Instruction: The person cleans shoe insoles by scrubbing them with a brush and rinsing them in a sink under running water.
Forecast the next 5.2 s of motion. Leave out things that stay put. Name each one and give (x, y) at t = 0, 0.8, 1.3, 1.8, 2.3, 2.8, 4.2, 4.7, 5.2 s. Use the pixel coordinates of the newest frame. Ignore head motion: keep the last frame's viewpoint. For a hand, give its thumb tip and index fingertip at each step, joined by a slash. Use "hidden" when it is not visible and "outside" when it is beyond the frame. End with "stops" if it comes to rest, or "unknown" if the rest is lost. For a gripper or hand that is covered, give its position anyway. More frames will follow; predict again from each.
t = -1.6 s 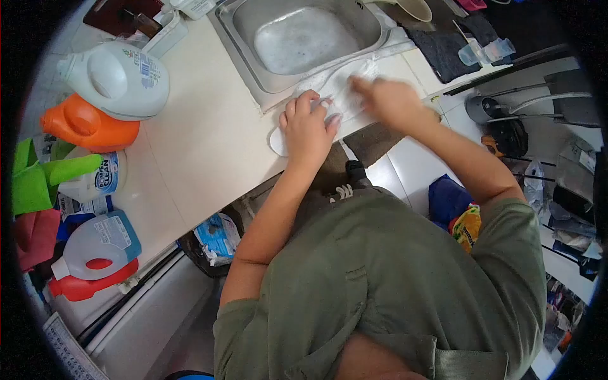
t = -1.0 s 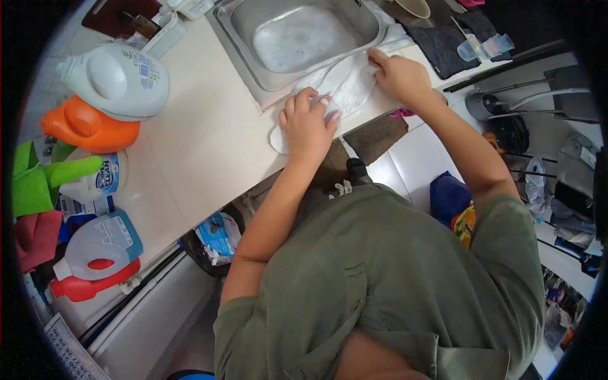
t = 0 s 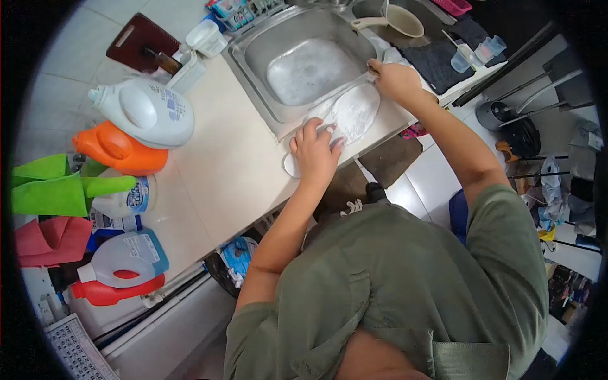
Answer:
white shoe insole: (342, 123) (322, 122) (332, 123) (330, 130) (333, 128) (333, 135) (333, 129) (330, 126) (325, 134)
wooden-handled scrub brush: (399, 83) (345, 133) (409, 72) (439, 109) (425, 120) (376, 104) (399, 86) (382, 102) (359, 116)
left hand: (341, 142)/(333, 129) (312, 157)/(300, 158) (311, 156)/(298, 157) (361, 100)/(370, 86) (288, 126)/(277, 121) (319, 143)/(306, 137) (314, 138)/(306, 140) (311, 141)/(305, 140) (310, 142)/(302, 140)
right hand: (378, 78)/(373, 68) (326, 111)/(336, 110) (383, 59)/(392, 68) (447, 81)/(434, 93) (417, 101)/(415, 101) (360, 105)/(351, 90) (364, 84)/(374, 87) (351, 101)/(359, 102) (332, 113)/(343, 113)

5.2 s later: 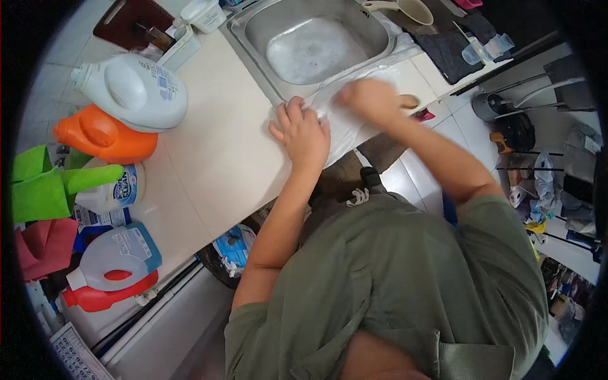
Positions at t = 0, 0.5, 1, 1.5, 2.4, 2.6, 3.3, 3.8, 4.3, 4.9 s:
white shoe insole: (339, 116) (342, 114) (306, 38) (309, 4) outside outside outside outside outside outside
wooden-handled scrub brush: (375, 99) (386, 95) (415, 77) (408, 77) stops
left hand: (322, 123)/(314, 121) (323, 124)/(315, 121) (273, 47)/(259, 53) outside outside outside outside outside outside outside
right hand: (347, 94)/(357, 95) (352, 89)/(365, 94) (395, 66)/(401, 63) outside outside outside outside outside (311, 4)/(306, 5) (325, 14)/(309, 6)

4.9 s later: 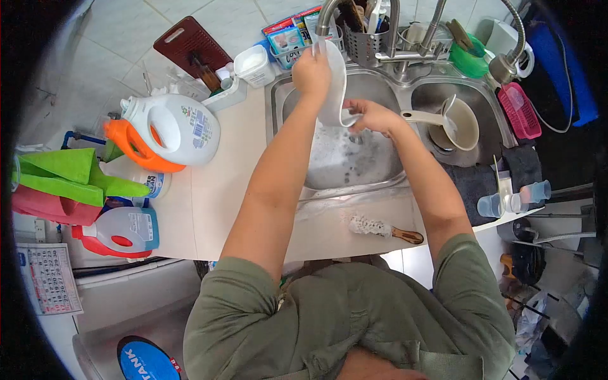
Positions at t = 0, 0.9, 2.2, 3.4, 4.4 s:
white shoe insole: (334, 87) (338, 95) (327, 116) (343, 105) (318, 77)
left hand: (322, 48)/(314, 53) (337, 68)/(328, 68) (302, 58)/(302, 69) (333, 60)/(336, 66) (293, 49)/(291, 43)
right hand: (348, 125)/(339, 108) (335, 79)/(336, 78) (317, 73)/(314, 79) (349, 87)/(343, 86) (341, 115)/(341, 107)

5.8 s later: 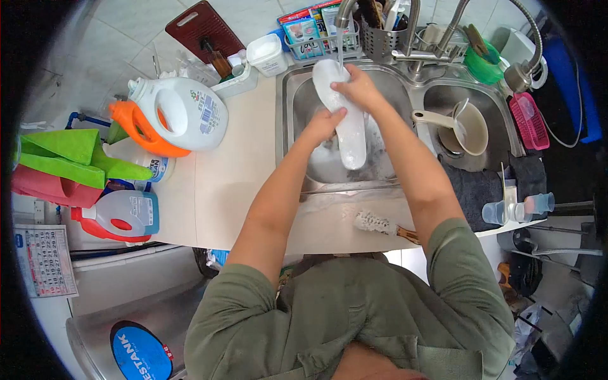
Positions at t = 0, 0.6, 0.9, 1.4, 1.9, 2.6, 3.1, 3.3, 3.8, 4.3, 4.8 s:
white shoe insole: (346, 114) (338, 115) (339, 93) (297, 64) (297, 87) (315, 188) (322, 214) (322, 211) (315, 205) stops
wooden-handled scrub brush: (389, 227) (389, 227) (389, 227) (389, 227) (389, 227) (404, 219) (381, 229) (365, 227) (329, 239) (343, 238) (372, 219)
left hand: (343, 108)/(344, 115) (343, 102)/(341, 96) (302, 100)/(300, 94) (277, 41)/(280, 36) (284, 68)/(289, 59) (287, 182)/(288, 165) (291, 221)/(294, 209) (304, 227)/(308, 218) (306, 225)/(305, 210) stops
right hand: (335, 76)/(342, 71) (344, 70)/(351, 64) (389, 69)/(391, 71) (388, 45)/(399, 48) (380, 101)/(391, 98) (395, 228)/(409, 214) (362, 225)/(389, 209) (346, 216)/(371, 203) (317, 210)/(334, 215) (328, 223)/(345, 219) (354, 195)/(367, 205)

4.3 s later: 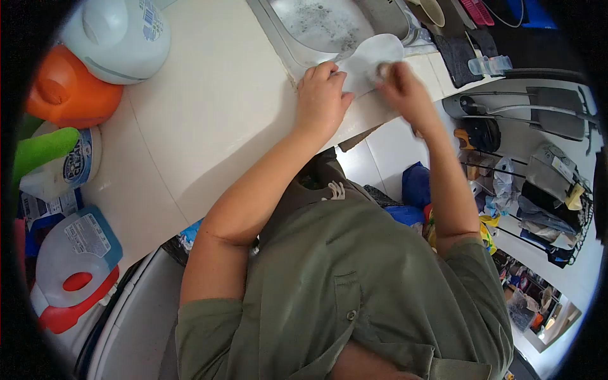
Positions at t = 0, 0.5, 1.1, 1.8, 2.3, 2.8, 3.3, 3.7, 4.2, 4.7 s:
white shoe insole: (358, 66) (357, 71) (358, 73) (359, 75) (358, 75) (363, 78) (368, 89) (367, 88) stops
wooden-handled scrub brush: (399, 95) (413, 72) (414, 78) (409, 80) (416, 76) (430, 70) (408, 73) (423, 73) (425, 71) (432, 61)
left hand: (349, 96)/(344, 77) (352, 99)/(346, 80) (352, 101)/(345, 85) (351, 102)/(346, 84) (346, 104)/(344, 87) (345, 108)/(343, 91) (359, 107)/(356, 89) stops
right hand: (380, 82)/(392, 76) (393, 49)/(396, 62) (386, 61)/(393, 70) (385, 61)/(392, 73) (392, 58)/(397, 66) (407, 49)/(414, 57) (386, 47)/(394, 57) (402, 48)/(405, 59) (412, 45)/(407, 56) (418, 35)/(419, 42)

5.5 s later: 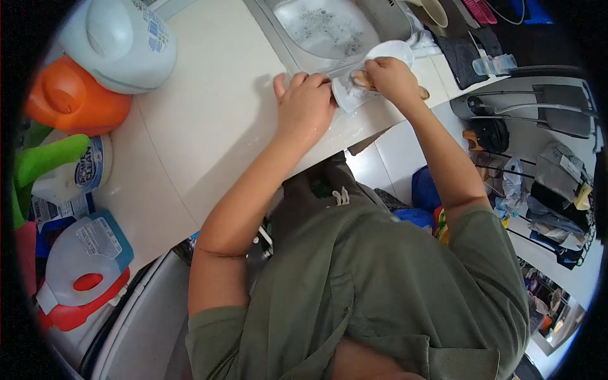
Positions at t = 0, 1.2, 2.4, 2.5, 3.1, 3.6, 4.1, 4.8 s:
white shoe insole: (350, 87) (360, 73) (379, 79) (370, 80) (374, 76) (365, 93) (361, 97) (322, 1)
wooden-handled scrub brush: (388, 85) (391, 83) (457, 66) (464, 72) (434, 78) (415, 73) (406, 78) (425, 55)
left hand: (328, 98)/(331, 85) (343, 92)/(343, 80) (408, 53)/(426, 38) (411, 60)/(425, 46) (332, 81)/(328, 57) (342, 94)/(332, 96) (337, 98)/(326, 100) (300, 0)/outside
right hand: (371, 64)/(373, 73) (370, 70)/(374, 66) (470, 45)/(460, 51) (476, 56)/(466, 57) (432, 53)/(424, 62) (395, 53)/(392, 66) (391, 61)/(393, 69) (415, 28)/(416, 39)

